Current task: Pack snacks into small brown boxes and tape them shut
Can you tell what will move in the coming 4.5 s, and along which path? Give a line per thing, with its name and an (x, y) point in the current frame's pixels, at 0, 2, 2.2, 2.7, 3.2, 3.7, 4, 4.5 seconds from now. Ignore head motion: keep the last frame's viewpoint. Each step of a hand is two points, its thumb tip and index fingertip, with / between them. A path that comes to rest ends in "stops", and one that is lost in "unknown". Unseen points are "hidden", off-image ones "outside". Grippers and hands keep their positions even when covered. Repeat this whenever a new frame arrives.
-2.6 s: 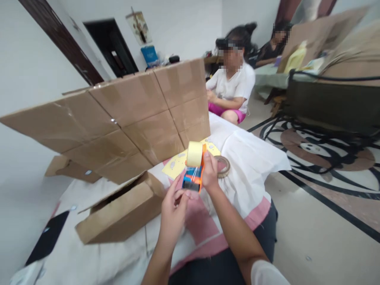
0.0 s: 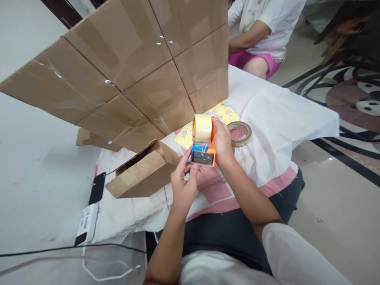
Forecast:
orange and blue tape dispenser: (204, 140) hidden (214, 133) (203, 144) stops
left hand: (196, 165)/(190, 149) (200, 165)/(188, 148) (192, 166)/(183, 152) (167, 169)/(170, 170) (116, 175)/(123, 173) (132, 181)/(121, 167) (139, 183)/(127, 168) (140, 183)/(135, 171)

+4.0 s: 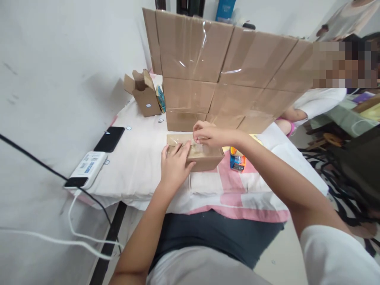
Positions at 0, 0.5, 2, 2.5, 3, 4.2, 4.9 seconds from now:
small brown cardboard box: (196, 154) (196, 153) hidden (286, 136) (284, 133) stops
small brown cardboard box: (145, 95) (145, 95) (145, 95) (145, 95) (145, 95) (124, 86) (154, 138)
colorful printed snack bag: (161, 99) (161, 99) (161, 99) (161, 99) (161, 99) (148, 106) (232, 95)
left hand: (193, 161)/(192, 143) (194, 162)/(196, 149) (193, 162)/(195, 148) (194, 162)/(194, 154) (145, 118)/(139, 110) (116, 94)/(118, 87) (129, 150)/(120, 146)

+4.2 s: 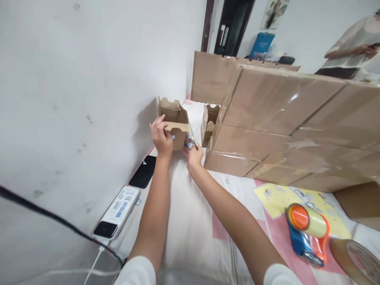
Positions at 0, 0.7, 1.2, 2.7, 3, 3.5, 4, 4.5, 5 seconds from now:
small brown cardboard box: (175, 127) (211, 218) (273, 261) outside outside (284, 264) (305, 283) (306, 274) (285, 253)
colorful printed snack bag: (189, 142) outside outside outside (316, 250) (264, 249) outside hidden hidden
left hand: (164, 133)/(168, 128) (179, 233)/(172, 232) (225, 233)/(225, 226) outside outside outside outside (269, 269)/(267, 246) (252, 241)/(251, 215)
right hand: (193, 145)/(191, 141) outside outside (351, 246)/(350, 247) (332, 224)/(336, 229) (286, 240)/(275, 239) outside outside/(350, 262) (341, 259)/(340, 235)

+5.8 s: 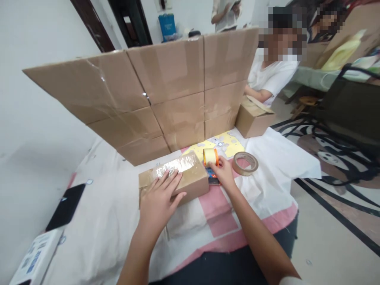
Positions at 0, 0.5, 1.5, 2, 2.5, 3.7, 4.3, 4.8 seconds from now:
orange and blue tape dispenser: (211, 165) (228, 183) (235, 185) (235, 178) (236, 177) hidden (235, 179) (236, 180)
left hand: (182, 191)/(183, 173) (209, 189)/(211, 171) (231, 190)/(223, 170) (237, 195)/(237, 197) (238, 199)/(227, 191) (233, 200)/(221, 188) (232, 201)/(223, 187) (235, 203)/(226, 186)
right hand: (209, 163)/(211, 160) (234, 173)/(225, 162) (246, 178)/(234, 165) (247, 175)/(235, 168) (253, 169)/(243, 163) unknown

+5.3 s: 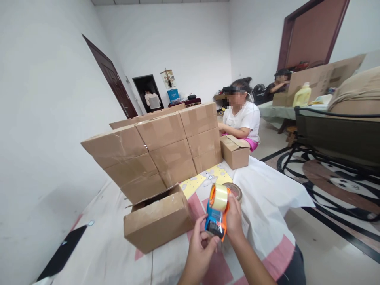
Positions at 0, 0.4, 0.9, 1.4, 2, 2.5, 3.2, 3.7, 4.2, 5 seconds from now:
orange and blue tape dispenser: (217, 211) (218, 209) (217, 210) (217, 210) (214, 212) (216, 215) (218, 218) (221, 220) (223, 218) (220, 206)
left hand: (217, 234)/(207, 217) (216, 233)/(206, 216) (218, 237)/(204, 214) (217, 238)/(206, 215) (217, 244)/(204, 216) (221, 249)/(210, 219) (213, 246)/(208, 218) (218, 247)/(211, 218) (215, 246)/(211, 243) (192, 238)/(197, 249)

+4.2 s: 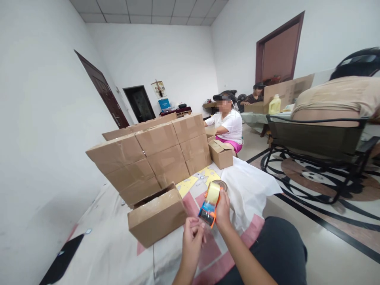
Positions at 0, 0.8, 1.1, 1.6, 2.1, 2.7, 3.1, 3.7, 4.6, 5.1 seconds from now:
orange and blue tape dispenser: (210, 203) (208, 195) (194, 199) (197, 200) (197, 196) (190, 192) stops
left hand: (204, 222)/(202, 224) (187, 220)/(191, 230) (179, 224)/(182, 236) (176, 223)/(184, 229) (184, 220)/(186, 230) (171, 233)/(176, 238) (166, 233)/(172, 235) (160, 229)/(163, 231) (153, 222)/(146, 206) (154, 222)/(152, 211)
right hand: (220, 188)/(214, 189) (213, 182)/(209, 181) (193, 186)/(192, 188) (195, 189)/(199, 185) (196, 189)/(194, 186) (171, 218)/(169, 209) (166, 233)/(163, 230) (162, 225)/(161, 230) (151, 202)/(153, 204) (152, 204)/(154, 206)

